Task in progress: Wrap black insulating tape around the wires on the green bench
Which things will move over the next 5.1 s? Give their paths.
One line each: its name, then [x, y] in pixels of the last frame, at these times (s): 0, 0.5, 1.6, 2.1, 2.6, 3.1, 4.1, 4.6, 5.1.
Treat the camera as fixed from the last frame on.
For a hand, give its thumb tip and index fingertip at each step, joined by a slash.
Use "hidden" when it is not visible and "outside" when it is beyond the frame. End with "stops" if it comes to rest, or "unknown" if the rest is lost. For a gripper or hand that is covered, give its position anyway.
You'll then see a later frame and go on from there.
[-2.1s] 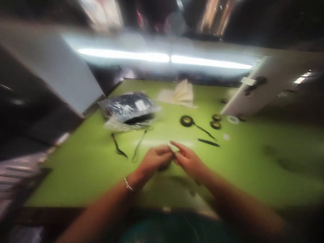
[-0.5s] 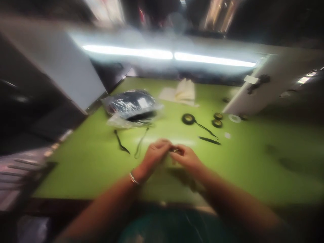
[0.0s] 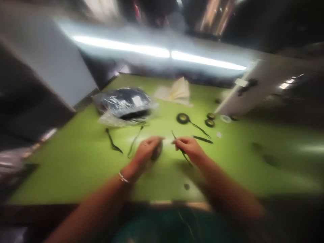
black insulating tape roll: [157, 151] [157, 151] [164, 148] [160, 149] [166, 146] [160, 158] [163, 151] [164, 148] [165, 154]
tape-wrapped black wire bundle: [182, 148] [208, 131] [202, 131] stops
left hand: [162, 138]/[165, 140] [160, 143]/[161, 134] [167, 153]/[162, 132] [163, 145]/[158, 129] [167, 153]/[165, 132] [166, 146]/[168, 147] [159, 139]/[161, 145] [160, 141]/[161, 146] [163, 141]/[164, 145]
right hand: [174, 141]/[172, 146] [201, 125]/[200, 126] [166, 147]/[163, 145] [170, 140]/[170, 144] [170, 144]/[171, 148] [171, 139]/[170, 143] [166, 149]/[161, 142] [162, 148]/[161, 148] [165, 145]/[164, 146]

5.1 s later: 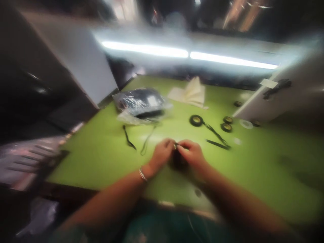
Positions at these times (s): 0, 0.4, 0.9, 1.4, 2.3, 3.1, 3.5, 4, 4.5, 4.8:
black insulating tape roll: [177, 155] [184, 160] [184, 155] [182, 145] [186, 144] [182, 148] [182, 150] [186, 145] [182, 148] [181, 149]
thin looped black wire bundle: [147, 140] [147, 140] [147, 140] [147, 140] [173, 140] [166, 140] [168, 141] [177, 140] stops
left hand: [176, 142]/[176, 146] [186, 154]/[180, 141] [181, 148]/[176, 140] [175, 141]/[172, 136] [174, 139]/[172, 136] [176, 143]/[174, 146] [175, 142]/[174, 146] [173, 141]/[177, 138] [177, 143]/[177, 137] [178, 143]/[178, 139]
right hand: [178, 146]/[176, 148] [182, 143]/[182, 147] [193, 136]/[191, 139] [180, 150]/[182, 136] [182, 145]/[180, 139] [180, 150]/[178, 138] [179, 147]/[175, 145] [184, 141]/[181, 142] [179, 143]/[176, 144] [179, 144]/[176, 144]

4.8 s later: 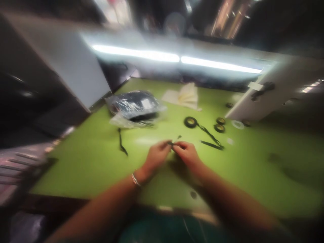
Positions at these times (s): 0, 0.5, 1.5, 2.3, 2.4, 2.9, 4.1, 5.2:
black insulating tape roll: [176, 151] [175, 152] hidden [172, 152] [172, 153] [174, 152] [175, 156] [175, 159]
left hand: [172, 146]/[173, 141] [169, 146]/[174, 142] [169, 148]/[175, 146] [169, 147]/[171, 147] [169, 147]/[172, 148] [170, 146]/[172, 146] [169, 152]/[171, 154] [171, 150]/[173, 150]
right hand: [173, 146]/[171, 146] [172, 146]/[169, 146] [173, 145]/[171, 148] [177, 144]/[174, 140] [175, 145]/[173, 145] [185, 136]/[181, 133] [174, 147]/[177, 154] [178, 147]/[178, 152]

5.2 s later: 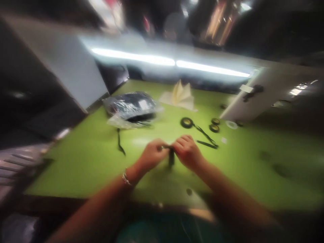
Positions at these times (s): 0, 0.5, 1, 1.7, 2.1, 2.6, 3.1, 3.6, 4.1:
black insulating tape roll: [172, 157] [170, 153] [165, 162] [171, 165] [168, 164] [171, 163] [167, 148] [173, 151] [173, 159]
left hand: [168, 149]/[169, 149] [169, 149]/[168, 148] [170, 151]/[172, 153] [171, 154]/[169, 158] [171, 144]/[164, 159] [170, 149]/[169, 152] [167, 151]/[169, 150] [168, 149]/[174, 147] [170, 147]/[168, 155]

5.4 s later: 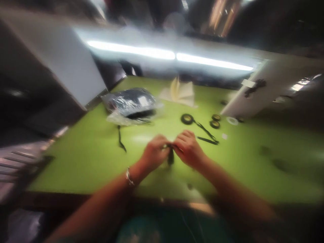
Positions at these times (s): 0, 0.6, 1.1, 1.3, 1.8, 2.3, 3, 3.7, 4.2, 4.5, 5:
black insulating tape roll: [171, 155] [170, 161] [169, 161] [168, 158] [168, 153] [166, 152] [165, 145] [167, 155] [169, 154] [171, 151] [163, 150]
left hand: [168, 146]/[172, 145] [172, 150]/[172, 150] [171, 145]/[167, 154] [171, 147]/[169, 152] [167, 147]/[169, 148] [166, 148]/[170, 148] [165, 146]/[168, 147] [166, 147]/[170, 147] [164, 147]/[169, 147] [170, 149]/[173, 143] [164, 151]/[169, 147]

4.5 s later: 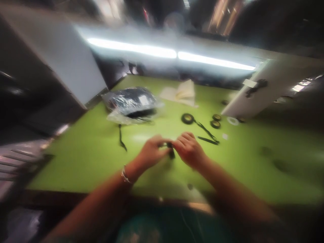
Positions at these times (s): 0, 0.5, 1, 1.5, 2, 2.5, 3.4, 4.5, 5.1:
black insulating tape roll: [171, 151] [163, 150] [168, 153] [168, 156] [168, 160] [166, 147] [167, 156] [171, 157] [168, 161]
thin looped black wire bundle: [171, 142] [170, 146] [172, 143] [172, 146] [172, 147] [171, 145] [171, 148] stops
left hand: [171, 149]/[173, 143] [165, 151]/[169, 147] [168, 146]/[172, 142] [171, 148]/[172, 148] [173, 147]/[169, 154] [167, 147]/[170, 148] [168, 152]/[171, 151] [170, 154]/[174, 148] [170, 158]/[169, 154]

